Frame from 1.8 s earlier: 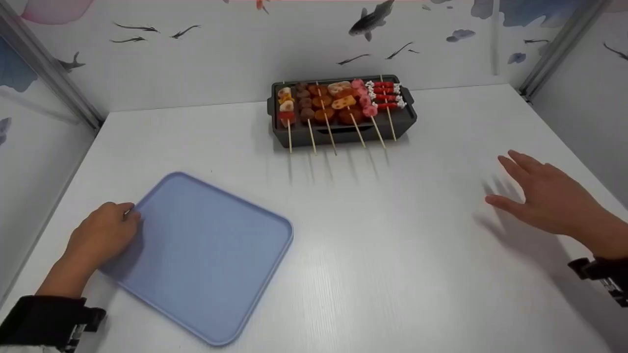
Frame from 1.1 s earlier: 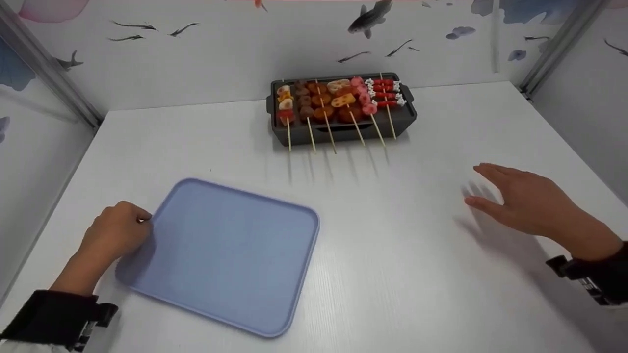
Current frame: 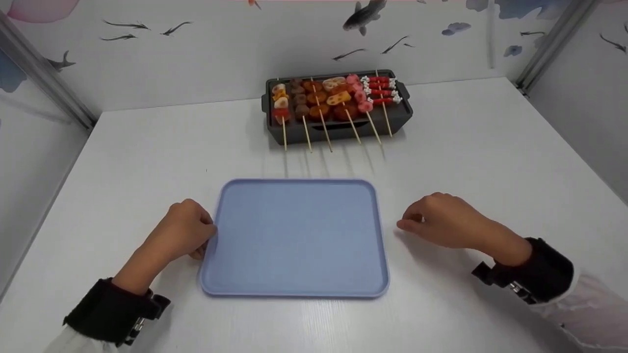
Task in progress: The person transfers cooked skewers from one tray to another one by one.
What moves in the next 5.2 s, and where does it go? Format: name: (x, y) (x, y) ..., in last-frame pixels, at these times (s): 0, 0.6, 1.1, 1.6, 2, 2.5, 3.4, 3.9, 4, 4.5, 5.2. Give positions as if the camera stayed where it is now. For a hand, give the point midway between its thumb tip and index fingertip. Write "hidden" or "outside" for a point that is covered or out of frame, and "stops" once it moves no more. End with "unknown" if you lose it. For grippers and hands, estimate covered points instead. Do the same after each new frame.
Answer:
light blue plastic tray: (295, 235) (328, 228) (348, 220) (357, 215) (359, 212) stops
red and white sausage skewer: (381, 89) (381, 89) (381, 89) (381, 89) (381, 89) (381, 89) (381, 89) (380, 90) (382, 88) (406, 80) (419, 131)
left hand: (219, 232) (248, 232) (272, 227) (281, 225) (283, 223) (284, 219) stops
right hand: (406, 230) (412, 223) (426, 209) (431, 199) (433, 195) (434, 194) (397, 122) (386, 123) (387, 122) (410, 129) (437, 192)

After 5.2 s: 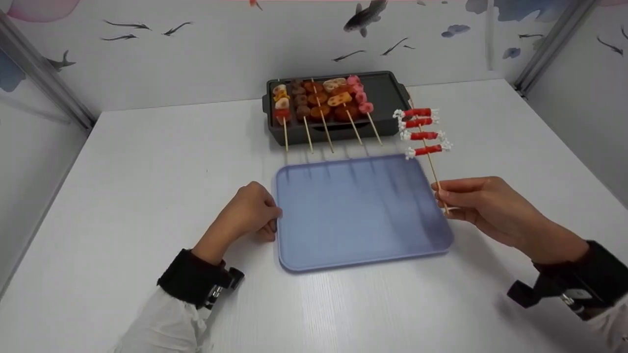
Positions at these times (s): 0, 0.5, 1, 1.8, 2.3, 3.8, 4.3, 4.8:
red and white sausage skewer: (421, 131) (414, 181) (410, 195) stops
pink ball skewer: (359, 94) (359, 94) (359, 94) (359, 94) (359, 94) (361, 95) (368, 93) (383, 120)
right hand: (438, 193) (439, 235) (436, 244) (435, 252) (422, 191) (376, 126) (387, 133) (402, 172)

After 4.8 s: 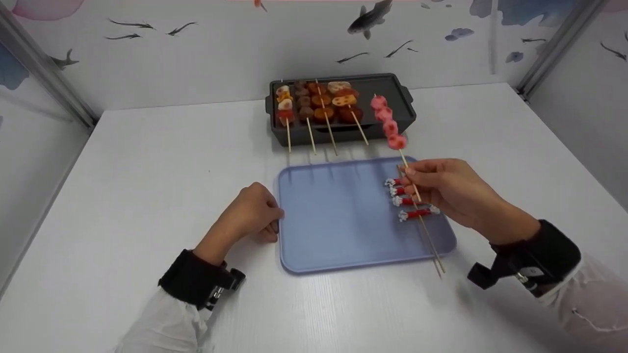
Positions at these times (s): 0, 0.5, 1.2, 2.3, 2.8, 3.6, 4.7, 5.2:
pink ball skewer: (388, 122) (389, 176) (387, 198) stops
right hand: (406, 174) (411, 230) (410, 261) (411, 266) (410, 266) (396, 186) (362, 126) (362, 127)

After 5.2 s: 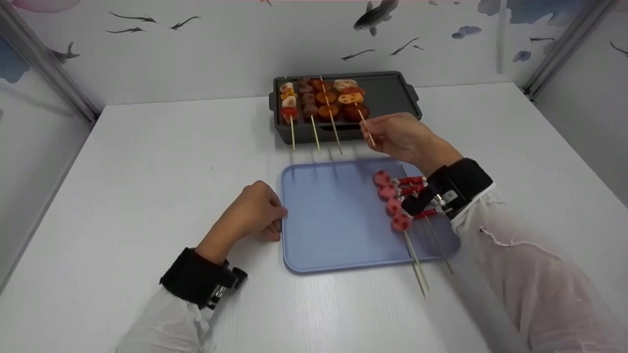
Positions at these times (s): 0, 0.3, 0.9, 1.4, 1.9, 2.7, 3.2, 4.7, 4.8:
lotus root and mixed slice skewer: (350, 98) (355, 96) (363, 122) (375, 172) (364, 202) stops
right hand: (367, 125) (371, 130) (382, 172) (391, 227) (383, 254) (387, 261) (395, 242) (445, 205) (445, 205)

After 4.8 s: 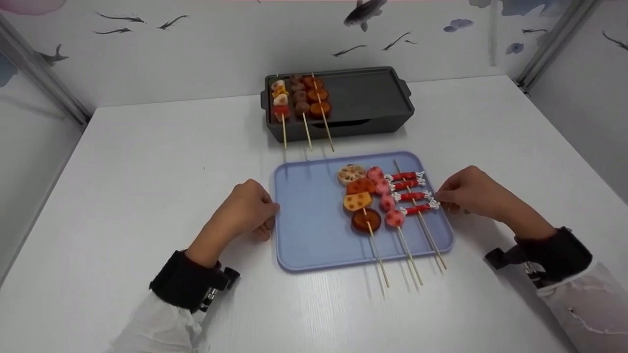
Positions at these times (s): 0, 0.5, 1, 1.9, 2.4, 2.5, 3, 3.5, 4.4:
orange-brown disc skewer: (318, 95) (318, 95) (318, 95) (321, 91) (323, 87) (322, 89) (328, 128) (326, 183) (332, 199)
left hand: (281, 214) (296, 163) (329, 114) (346, 121) (342, 128) (338, 134) (338, 189) (346, 243) (353, 262)

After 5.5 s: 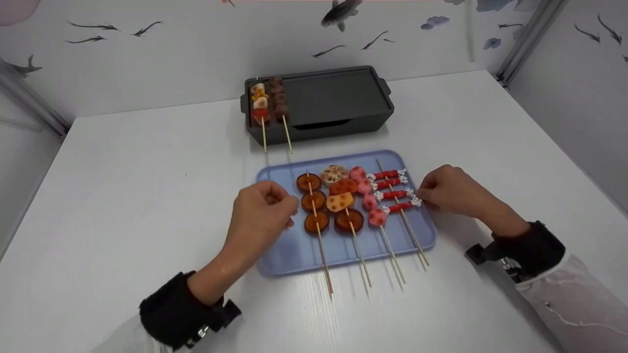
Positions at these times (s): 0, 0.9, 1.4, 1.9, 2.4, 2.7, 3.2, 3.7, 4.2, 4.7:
dark brown meatball skewer: (280, 97) (280, 97) (279, 93) (271, 74) (278, 99) (284, 128) (287, 179) (292, 200) stops
left hand: (298, 203) (292, 123) (296, 125) (295, 125) (300, 163) (301, 196) (305, 241) (310, 261) (312, 266) (312, 268)

